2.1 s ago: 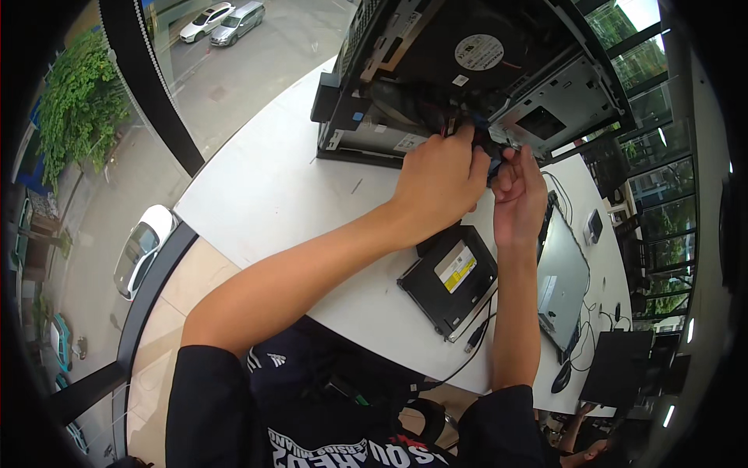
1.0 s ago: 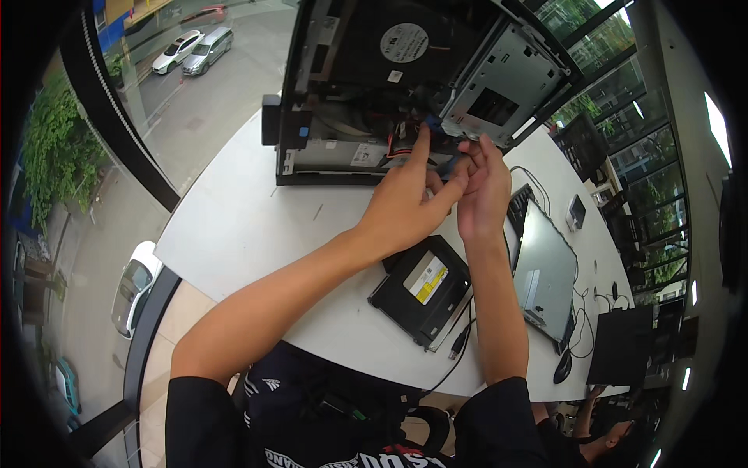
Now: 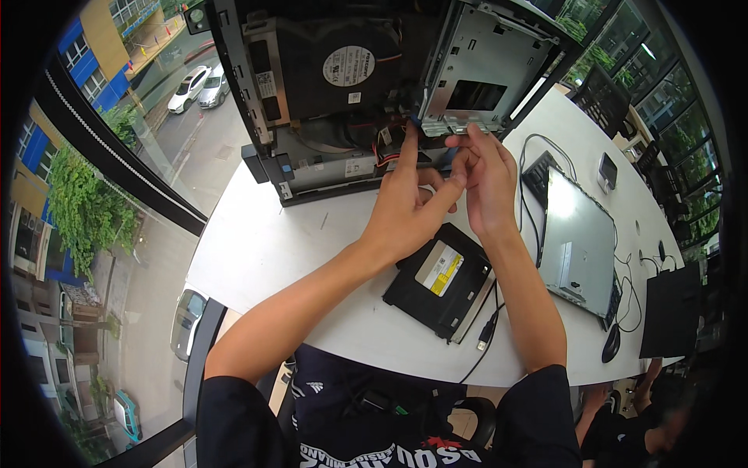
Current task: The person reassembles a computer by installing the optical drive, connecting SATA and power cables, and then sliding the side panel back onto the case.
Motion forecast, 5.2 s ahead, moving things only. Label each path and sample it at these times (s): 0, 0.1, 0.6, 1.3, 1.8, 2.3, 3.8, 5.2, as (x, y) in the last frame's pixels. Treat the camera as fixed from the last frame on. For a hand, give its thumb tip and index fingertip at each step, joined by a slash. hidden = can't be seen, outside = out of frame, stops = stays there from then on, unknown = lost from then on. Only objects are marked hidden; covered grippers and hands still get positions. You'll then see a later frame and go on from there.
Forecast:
black desktop computer case: (374, 82) (374, 82) (374, 82) (374, 82) (374, 82) (392, 70) (440, 64) (423, 65)
left hand: (458, 182)/(407, 134) (454, 177)/(403, 127) (451, 172)/(407, 127) (446, 167)/(412, 126) (427, 145)/(411, 144) (427, 119)/(420, 132) (385, 157)/(378, 124) (483, 26)/outside
right hand: (474, 125)/(459, 133) (472, 124)/(458, 131) (481, 124)/(468, 129) (486, 123)/(474, 138) (614, 79)/(590, 72) (531, 76)/(527, 52) (664, 110)/(649, 94) (543, 68)/(562, 34)

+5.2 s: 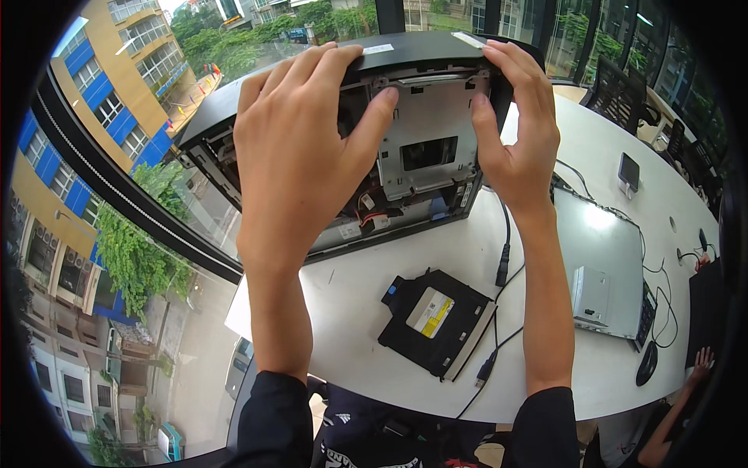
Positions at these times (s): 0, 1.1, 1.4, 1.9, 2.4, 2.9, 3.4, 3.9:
left hand: (391, 94)/(356, 53) (396, 95)/(355, 57) (400, 94)/(356, 56) (396, 95)/(355, 56) (396, 100)/(353, 58) (404, 93)/(350, 61) stops
right hand: (485, 100)/(489, 55) (482, 102)/(482, 52) (482, 102)/(482, 52) (486, 108)/(488, 55) (453, 148)/(485, 54) (454, 132)/(492, 50) stops

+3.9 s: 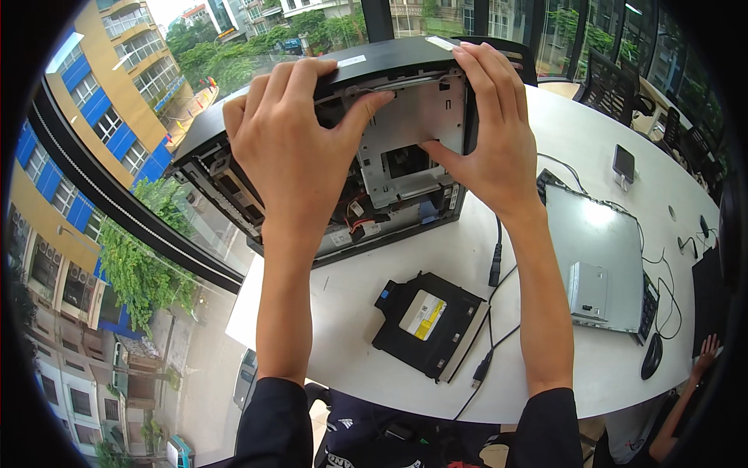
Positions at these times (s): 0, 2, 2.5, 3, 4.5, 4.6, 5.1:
black desktop computer case: (339, 150) hidden (338, 176) (361, 179) (359, 150) (356, 150) (353, 148)
silver metal drive cage: (409, 138) hidden (359, 130) (398, 156) (405, 127) stops

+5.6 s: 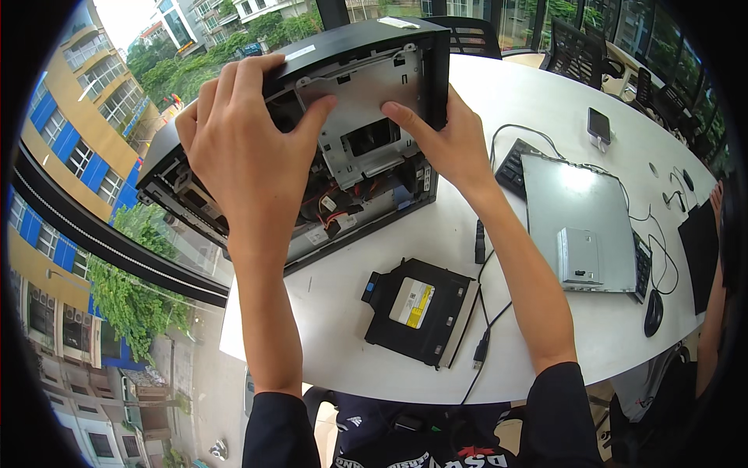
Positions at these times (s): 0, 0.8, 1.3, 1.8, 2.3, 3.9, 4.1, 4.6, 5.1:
black desktop computer case: (316, 143) (314, 154) (318, 153) (312, 151) (301, 155) (301, 155) (301, 155) (299, 153) (289, 151)
black optical drive with yellow label: (421, 311) (421, 311) (415, 321) (429, 304) (459, 189) (489, 242) (482, 235) (470, 231) (467, 235)
left hand: (330, 98)/(276, 65) (312, 117)/(283, 56) (308, 112)/(271, 68) (338, 90)/(286, 56) (463, 165)/(434, 91) (344, 306)/(330, 286) (211, 239)/(189, 231) (207, 209)/(191, 203) (249, 221)/(204, 211)
right hand: (382, 111)/(413, 104) (409, 191)/(435, 137) (378, 298)/(377, 279) (405, 291)/(395, 274) (479, 109)/(450, 75) (467, 179)/(455, 161) (458, 179)/(448, 162) (450, 180)/(450, 170) (440, 172)/(449, 164)

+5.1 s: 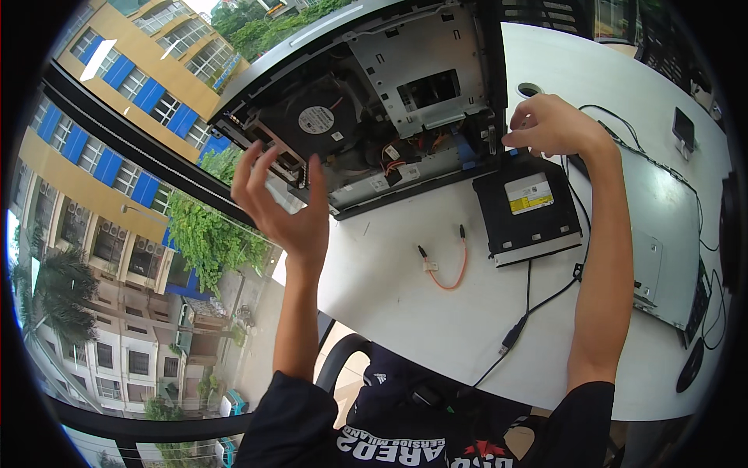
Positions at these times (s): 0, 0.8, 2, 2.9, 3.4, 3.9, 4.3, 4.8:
black desktop computer case: (362, 105) (362, 105) (370, 106) (345, 124) (360, 132) (355, 129) (355, 129) (384, 109)
orange SATA cable: (448, 283) (448, 283) (448, 283) (346, 216) (379, 208) (353, 223) (342, 227) (380, 230)
left hand: (314, 158)/(271, 145) (334, 141)/(304, 87) (370, 202)/(360, 175) (335, 208)/(327, 190) (346, 213)/(347, 199) (356, 246)/(354, 227) (333, 237)/(330, 218) (295, 146)/(308, 128)
right hand: (513, 141)/(525, 135) (504, 144)/(513, 137) (489, 80)/(502, 65) (484, 73)/(499, 60) (494, 103)/(505, 95) (413, 237)/(408, 190) (370, 230)/(369, 224) (379, 197)/(381, 196)

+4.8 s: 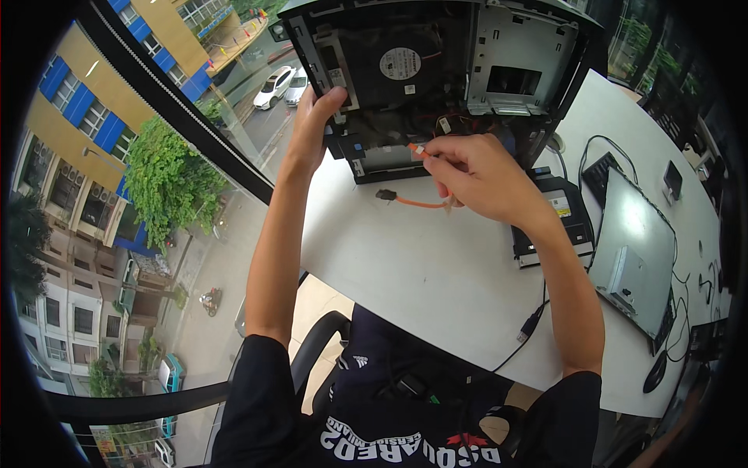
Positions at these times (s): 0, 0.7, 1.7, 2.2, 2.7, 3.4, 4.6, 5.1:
black desktop computer case: (438, 80) (437, 76) (428, 79) (425, 79) (421, 80) stops
orange SATA cable: (430, 201) (441, 171) (423, 125) (466, 144) (476, 144) (473, 141) (486, 148) (475, 142)
left hand: (337, 88)/(341, 76) (344, 66)/(350, 67) (338, 71)/(350, 66) (335, 74)/(348, 67) (325, 71)/(346, 64) stops
right hand: (428, 166)/(422, 166) (443, 138)/(423, 127) (415, 143)/(443, 150) (488, 101)/(509, 160) (495, 106)/(513, 161) (491, 101)/(511, 157) (509, 105)/(516, 160) (492, 103)/(505, 158)

